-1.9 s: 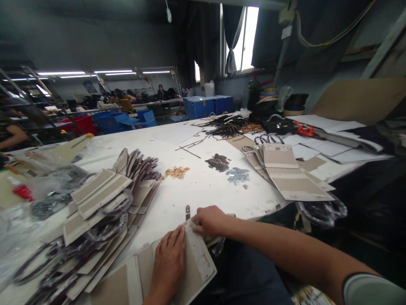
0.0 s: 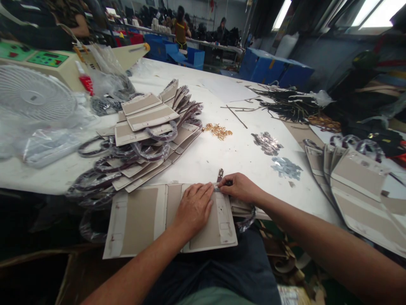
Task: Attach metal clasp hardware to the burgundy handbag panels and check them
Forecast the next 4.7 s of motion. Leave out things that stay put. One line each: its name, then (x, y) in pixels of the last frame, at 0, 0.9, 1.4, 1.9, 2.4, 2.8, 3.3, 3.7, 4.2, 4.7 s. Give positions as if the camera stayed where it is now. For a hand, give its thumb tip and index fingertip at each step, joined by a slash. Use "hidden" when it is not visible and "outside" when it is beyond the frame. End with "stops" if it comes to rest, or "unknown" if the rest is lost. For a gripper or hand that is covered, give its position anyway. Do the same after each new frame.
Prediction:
burgundy handbag panel with beige backing and handles: (171, 219) (177, 197) (180, 189) (172, 216) stops
tape-wrapped hand tool: (228, 182) (284, 168) (282, 173) (280, 180) (235, 207) (235, 208) (234, 206) (232, 206) (230, 210) (232, 211)
square silver metal washer: hidden hidden (266, 141) (254, 159) (224, 209) stops
left hand: (211, 201)/(215, 187) (215, 187)/(215, 187) (213, 186)/(215, 186) (217, 189)/(217, 190) (218, 191)/(216, 192) stops
right hand: (223, 189)/(219, 189) (262, 146)/(261, 148) (266, 143)/(266, 142) (256, 160)/(253, 154) (225, 212)/(223, 207) (225, 212)/(224, 207) (225, 211)/(224, 208) (224, 209)/(222, 207) (223, 210)/(222, 207) (226, 212)/(221, 203)

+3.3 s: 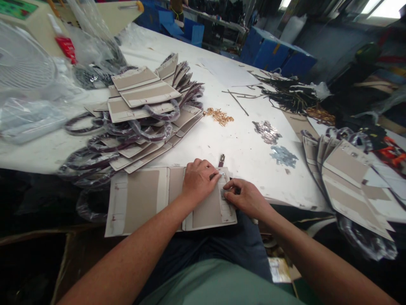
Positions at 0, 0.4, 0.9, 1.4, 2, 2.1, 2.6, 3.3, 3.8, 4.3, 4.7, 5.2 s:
tape-wrapped hand tool: (235, 189) (233, 188) (231, 192) (232, 193) (255, 179) (255, 178) (238, 162) (239, 160) (226, 161) (232, 166) (240, 164) (228, 180)
left hand: (220, 175)/(218, 175) (220, 175)/(218, 175) (220, 175)/(218, 175) (220, 175)/(218, 175) (220, 175)/(218, 175) (220, 174)/(218, 175) (220, 174)/(218, 174) (215, 172)/(210, 170) unknown
right hand: (226, 193)/(225, 191) (226, 191)/(223, 189) (224, 192)/(222, 190) (227, 194)/(222, 186) (238, 174)/(237, 177) (260, 150)/(256, 159) (253, 140)/(248, 153) (233, 145)/(231, 161) (208, 159)/(219, 174) (226, 149)/(229, 169) (230, 151)/(233, 168) (222, 185)/(220, 183)

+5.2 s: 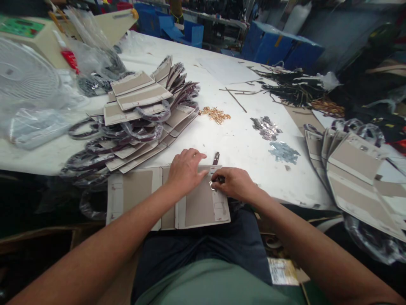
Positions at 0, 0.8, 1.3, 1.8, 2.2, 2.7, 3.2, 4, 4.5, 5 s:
tape-wrapped hand tool: (220, 179) (234, 173) (226, 186) (225, 187) (228, 190) (229, 189) (226, 182) (223, 185) (225, 183) (236, 179)
square silver metal washer: (213, 185) (221, 179) (217, 191) stops
left hand: (207, 175)/(206, 163) (206, 223)/(217, 199) (208, 221)/(218, 196) stops
right hand: (214, 184)/(212, 181) (221, 180)/(218, 179) (220, 188)/(218, 189) (221, 188)/(222, 189) (219, 192)/(223, 195) (222, 193)/(221, 195) (219, 189)/(215, 189) (217, 189)/(213, 188) (222, 185)/(218, 184) (251, 152)/(251, 168)

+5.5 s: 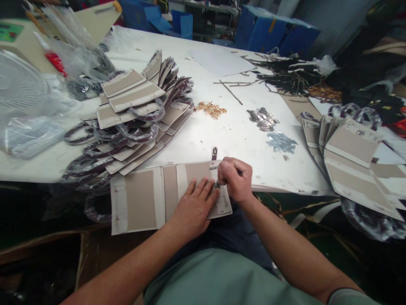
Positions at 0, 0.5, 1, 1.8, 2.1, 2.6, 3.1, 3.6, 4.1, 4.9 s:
tape-wrapped hand tool: (228, 176) (234, 177) (233, 174) (209, 180) (215, 182) (223, 177) (228, 183) (232, 181) (218, 181) (261, 244)
left hand: (211, 216)/(220, 191) (210, 215)/(219, 191) (212, 214)/(219, 191) (212, 213)/(219, 191) (211, 215)/(218, 192) (212, 213)/(219, 192) (212, 213)/(216, 193) (211, 212)/(216, 192) (207, 215)/(216, 194) (208, 218)/(214, 198)
right hand: (220, 163)/(227, 180) (250, 150)/(251, 164) (251, 151)/(252, 165) (191, 171)/(210, 186) (203, 171)/(218, 187) (219, 160)/(226, 181) (240, 159)/(243, 176) (245, 159)/(246, 174) (199, 175)/(216, 190) (249, 203)/(256, 222)

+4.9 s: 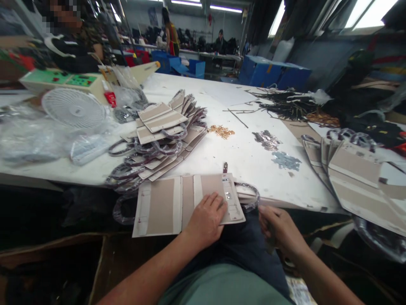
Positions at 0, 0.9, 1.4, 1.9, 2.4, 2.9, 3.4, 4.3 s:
burgundy handbag panel with beige backing and handles: (188, 203) (234, 224) (236, 206) (231, 193) stops
tape-wrapped hand tool: (271, 241) (313, 163) (296, 164) (263, 177) (265, 159) (225, 159) (223, 162) (223, 163)
left hand: (221, 222)/(227, 203) (190, 198)/(189, 171) (217, 169)/(207, 157) (221, 171)/(215, 169) (220, 171)/(211, 175) stops
right hand: (258, 204)/(265, 223) (305, 151)/(288, 124) (284, 156)/(282, 135) (253, 168)/(260, 161) (268, 130)/(261, 134) (216, 140)/(219, 146) (214, 142)/(217, 148) (212, 142)/(217, 149)

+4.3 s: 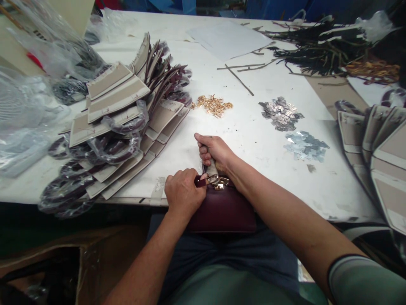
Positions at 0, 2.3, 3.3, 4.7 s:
burgundy handbag panel with beige backing and handles: (220, 209) hidden (267, 234) (268, 231)
tape-wrapped hand tool: (211, 166) hidden (234, 180) (221, 218)

